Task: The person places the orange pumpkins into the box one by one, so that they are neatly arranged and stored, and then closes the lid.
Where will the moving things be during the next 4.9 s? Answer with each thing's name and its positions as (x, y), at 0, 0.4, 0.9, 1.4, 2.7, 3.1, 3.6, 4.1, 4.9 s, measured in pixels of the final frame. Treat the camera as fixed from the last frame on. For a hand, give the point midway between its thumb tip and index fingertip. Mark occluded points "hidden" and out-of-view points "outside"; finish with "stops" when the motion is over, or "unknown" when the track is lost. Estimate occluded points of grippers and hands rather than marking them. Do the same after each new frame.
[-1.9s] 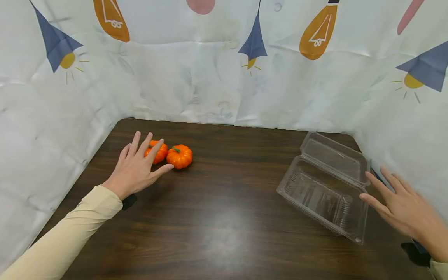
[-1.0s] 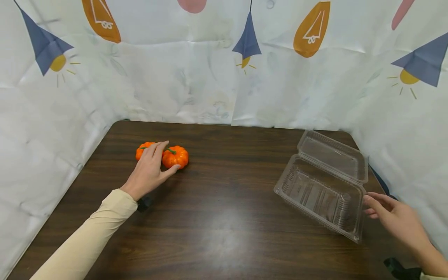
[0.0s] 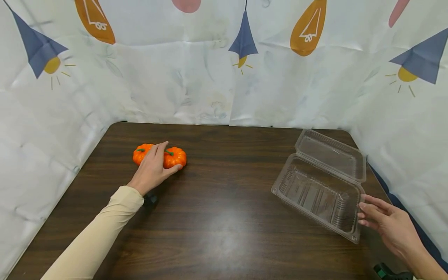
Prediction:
clear plastic box with hinged lid: (322, 185) (321, 185) (317, 185) (313, 185) (299, 183) (293, 183) (282, 180) (272, 178) (257, 176)
left hand: (164, 155) (167, 157) (168, 161) (169, 163) (167, 165) (163, 163) (160, 163) (162, 163) (168, 164)
right hand: (358, 203) (358, 202) (355, 200) (351, 199) (335, 194) (329, 191) (317, 186) (305, 183) (289, 180)

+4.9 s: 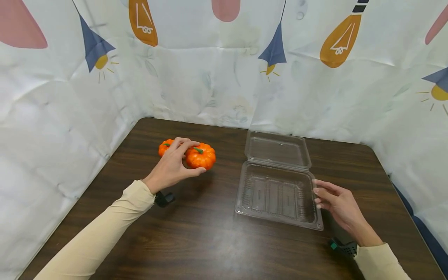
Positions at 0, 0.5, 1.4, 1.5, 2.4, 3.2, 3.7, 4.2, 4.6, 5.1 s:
small orange pumpkin: (200, 157) (208, 158) (225, 162) (227, 163) (246, 171) (256, 179) (259, 185) (262, 192) (263, 194) (265, 194)
clear plastic box with hinged lid: (278, 180) (270, 178) (258, 178) (257, 179) (253, 179) stops
left hand: (194, 159) (202, 161) (220, 165) (222, 166) (242, 174) (253, 180) (256, 187) (259, 193) (260, 195) (261, 196)
right hand: (309, 187) (300, 184) (288, 184) (286, 184) (281, 183) stops

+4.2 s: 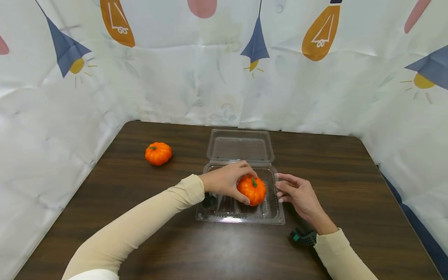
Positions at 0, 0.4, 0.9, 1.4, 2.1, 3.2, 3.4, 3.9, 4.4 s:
left hand: (247, 193) (248, 195) (250, 196) (248, 190) (238, 175) (204, 150) (197, 149) (179, 145) (161, 142)

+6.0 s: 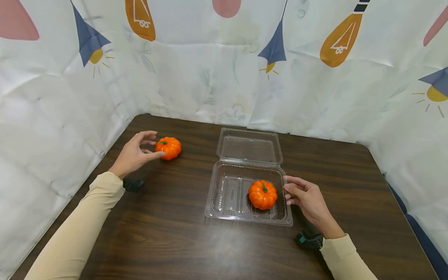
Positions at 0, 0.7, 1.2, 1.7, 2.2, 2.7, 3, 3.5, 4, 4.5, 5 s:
small orange pumpkin: (169, 149) (169, 149) (169, 149) (170, 148) (169, 146) (172, 145) (175, 144) (184, 145) (195, 147) (207, 150) (216, 155)
left hand: (151, 143) (152, 146) (155, 146) (156, 146) (154, 144) (156, 143) (159, 141) (165, 141) (175, 144) (187, 147) (196, 153)

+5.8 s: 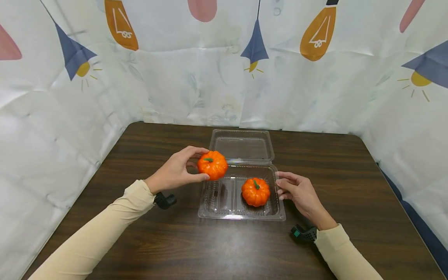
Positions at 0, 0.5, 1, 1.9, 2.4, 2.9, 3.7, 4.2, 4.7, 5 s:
small orange pumpkin: (213, 166) (221, 171) (224, 177) (225, 184) (227, 187) (227, 189) stops
left hand: (201, 166) (210, 172) (215, 177) (216, 183) (220, 186) (222, 189) (220, 185) (217, 180) (211, 171) (205, 160)

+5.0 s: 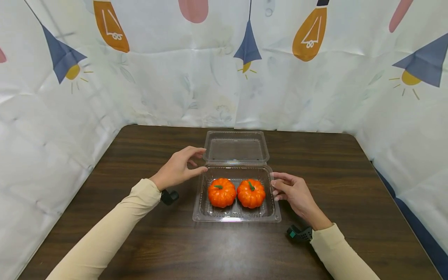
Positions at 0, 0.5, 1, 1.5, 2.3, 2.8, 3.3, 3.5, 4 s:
left hand: (199, 162) (192, 149) (192, 145) (195, 146) (198, 149) (199, 148) (198, 146) stops

